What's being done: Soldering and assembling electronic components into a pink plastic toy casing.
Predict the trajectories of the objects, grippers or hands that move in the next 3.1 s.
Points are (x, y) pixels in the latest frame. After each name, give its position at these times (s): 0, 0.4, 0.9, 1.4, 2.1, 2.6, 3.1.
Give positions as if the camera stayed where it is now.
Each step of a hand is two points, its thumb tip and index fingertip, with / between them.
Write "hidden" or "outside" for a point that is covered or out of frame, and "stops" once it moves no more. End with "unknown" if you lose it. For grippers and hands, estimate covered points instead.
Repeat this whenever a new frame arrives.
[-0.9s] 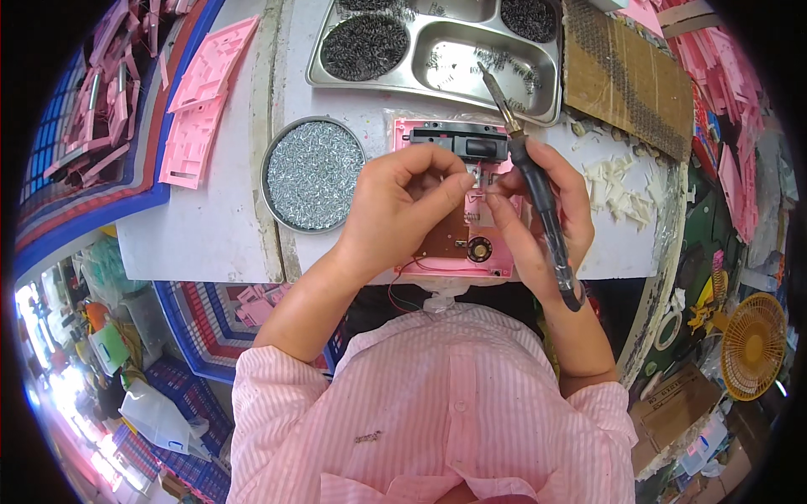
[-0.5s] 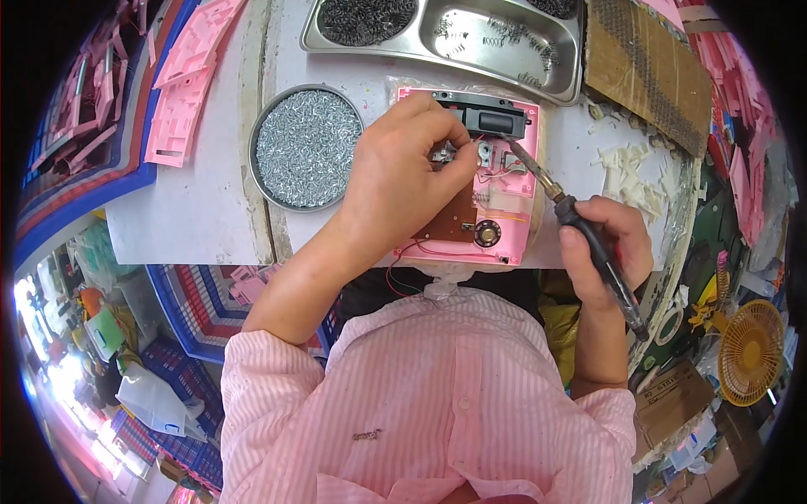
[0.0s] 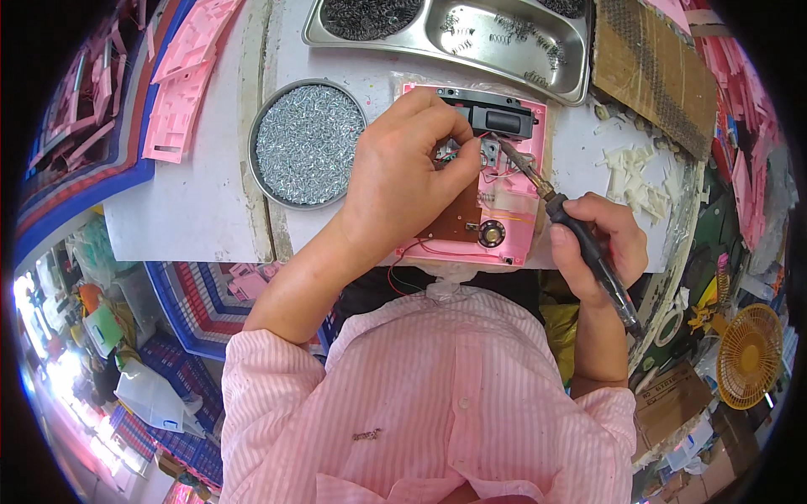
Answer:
black-handled soldering iron: (569, 220) (563, 219) (571, 222) (566, 214) (598, 230) (616, 232) (634, 257)
left hand: (469, 143)/(459, 140) (469, 143)/(460, 139) (469, 143)/(459, 140) (472, 148)/(459, 140) (470, 144)/(459, 141) (469, 136)/(462, 125) (503, 220)/(506, 209)
right hand: (550, 225)/(572, 202) (540, 224)/(557, 204) (553, 226)/(570, 205) (544, 216)/(561, 193) (577, 232)/(600, 209) (599, 236)/(622, 214) (615, 262)/(642, 244)

